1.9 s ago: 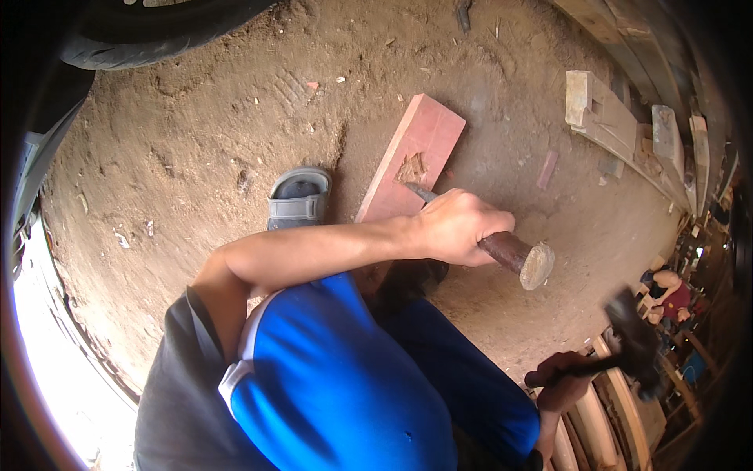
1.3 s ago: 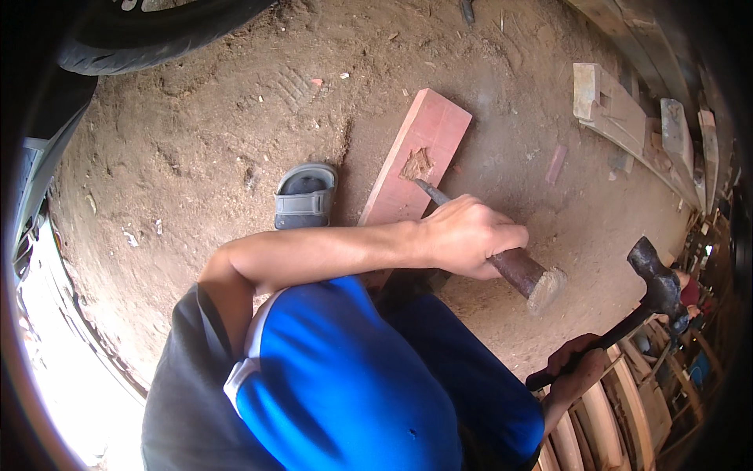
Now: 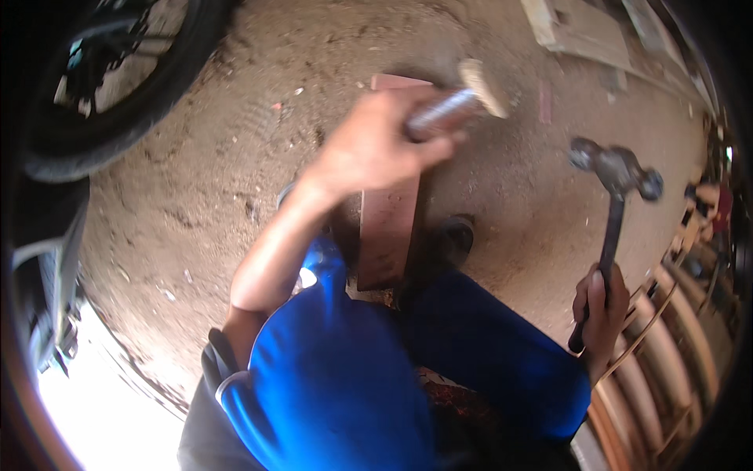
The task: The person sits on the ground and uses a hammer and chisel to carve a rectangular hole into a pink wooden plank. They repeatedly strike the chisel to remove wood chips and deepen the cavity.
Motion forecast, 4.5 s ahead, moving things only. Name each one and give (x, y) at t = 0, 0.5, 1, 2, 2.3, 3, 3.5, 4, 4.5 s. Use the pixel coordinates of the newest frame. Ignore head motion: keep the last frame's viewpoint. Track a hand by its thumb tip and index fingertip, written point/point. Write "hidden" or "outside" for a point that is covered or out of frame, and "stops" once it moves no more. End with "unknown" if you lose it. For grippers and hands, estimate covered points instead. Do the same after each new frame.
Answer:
chisel with wooden handle: (419, 122) (340, 89) (388, 59) (407, 55) (406, 60) (418, 63) (424, 73) stops
ball-peen hammer: (612, 235) (513, 225) (472, 200) (464, 208) (468, 204) (462, 204) (466, 201) stops
left hand: (447, 147)/(444, 102) (355, 91)/(342, 74) (391, 90)/(407, 52) (434, 55)/(404, 40) (436, 57)/(401, 39) (446, 65)/(425, 47) (449, 71)/(434, 54) (441, 67)/(437, 51) (439, 72)/(436, 56)
right hand: (595, 270)/(585, 282) (534, 261)/(539, 275) (487, 216)/(492, 229) (473, 229)/(478, 237) (474, 228)/(478, 235) (470, 218)/(471, 230) (479, 222)/(491, 207) unknown

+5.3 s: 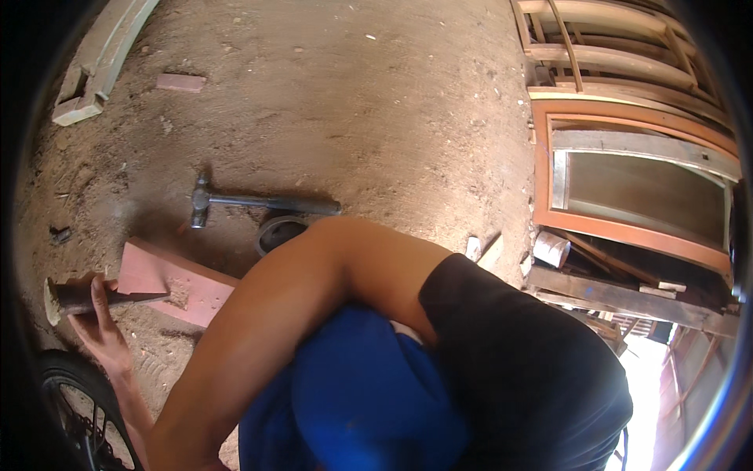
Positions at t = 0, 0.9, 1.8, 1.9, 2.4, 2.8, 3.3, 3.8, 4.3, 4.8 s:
chisel with wooden handle: (101, 299) (105, 299) (108, 298) (108, 300) (108, 299) (103, 301) (97, 299) (106, 289) (100, 281) (100, 263)
ball-peen hammer: (261, 203) (261, 203) (261, 203) (261, 203) (261, 203) (261, 203) (265, 193) (267, 186) (250, 195) hidden
left hand: (95, 282)/(91, 276) (97, 286)/(88, 278) (101, 285)/(91, 277) (100, 287)/(90, 279) (101, 286)/(90, 276) (102, 289)/(94, 283) (90, 284)/(83, 283) (104, 279)/(89, 265) (100, 267)/(81, 250) (99, 250)/(76, 232)

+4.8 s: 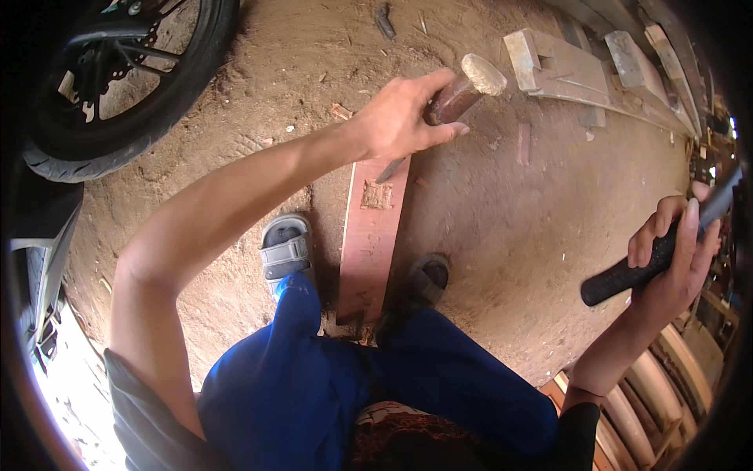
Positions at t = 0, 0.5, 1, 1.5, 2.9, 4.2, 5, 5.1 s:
chisel with wooden handle: (429, 120) (439, 130) (438, 128) (435, 129) (427, 126) (381, 117) (395, 134) (404, 138)
ball-peen hammer: (701, 218) (678, 161) (640, 179) (633, 175) (612, 141) (492, 234) (566, 222) (623, 219)
left hand: (460, 132)/(454, 86) (462, 137)/(453, 106) (462, 132)/(450, 104) (466, 132)/(452, 109) (455, 128)/(436, 109) (403, 99)/(394, 92) (425, 127)/(410, 93) (433, 134)/(419, 94)
right hand: (683, 207)/(679, 178) (678, 185)/(647, 171) (656, 184)/(626, 195) (650, 177)/(621, 190) (608, 129)/(586, 150) (493, 236)/(485, 258) (585, 231)/(550, 250) (626, 246)/(584, 251)

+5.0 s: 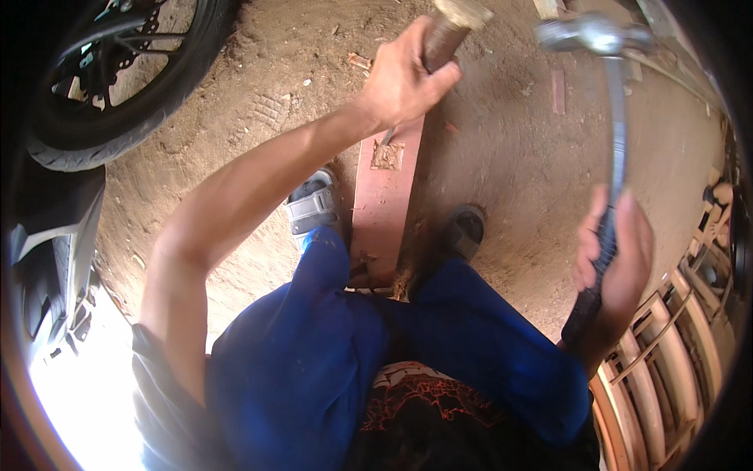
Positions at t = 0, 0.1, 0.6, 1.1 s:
chisel with wooden handle: (425, 73) (435, 77) (451, 78) (459, 81)
ball-peen hammer: (616, 177) (680, 181) (735, 241) hidden
left hand: (457, 64)/(439, 31) (466, 71)/(449, 32) (479, 85)/(469, 45) (483, 83)/(474, 50)
right hand: (637, 190)/(598, 208) (682, 216)/(636, 214) (733, 251)/(695, 252) unknown

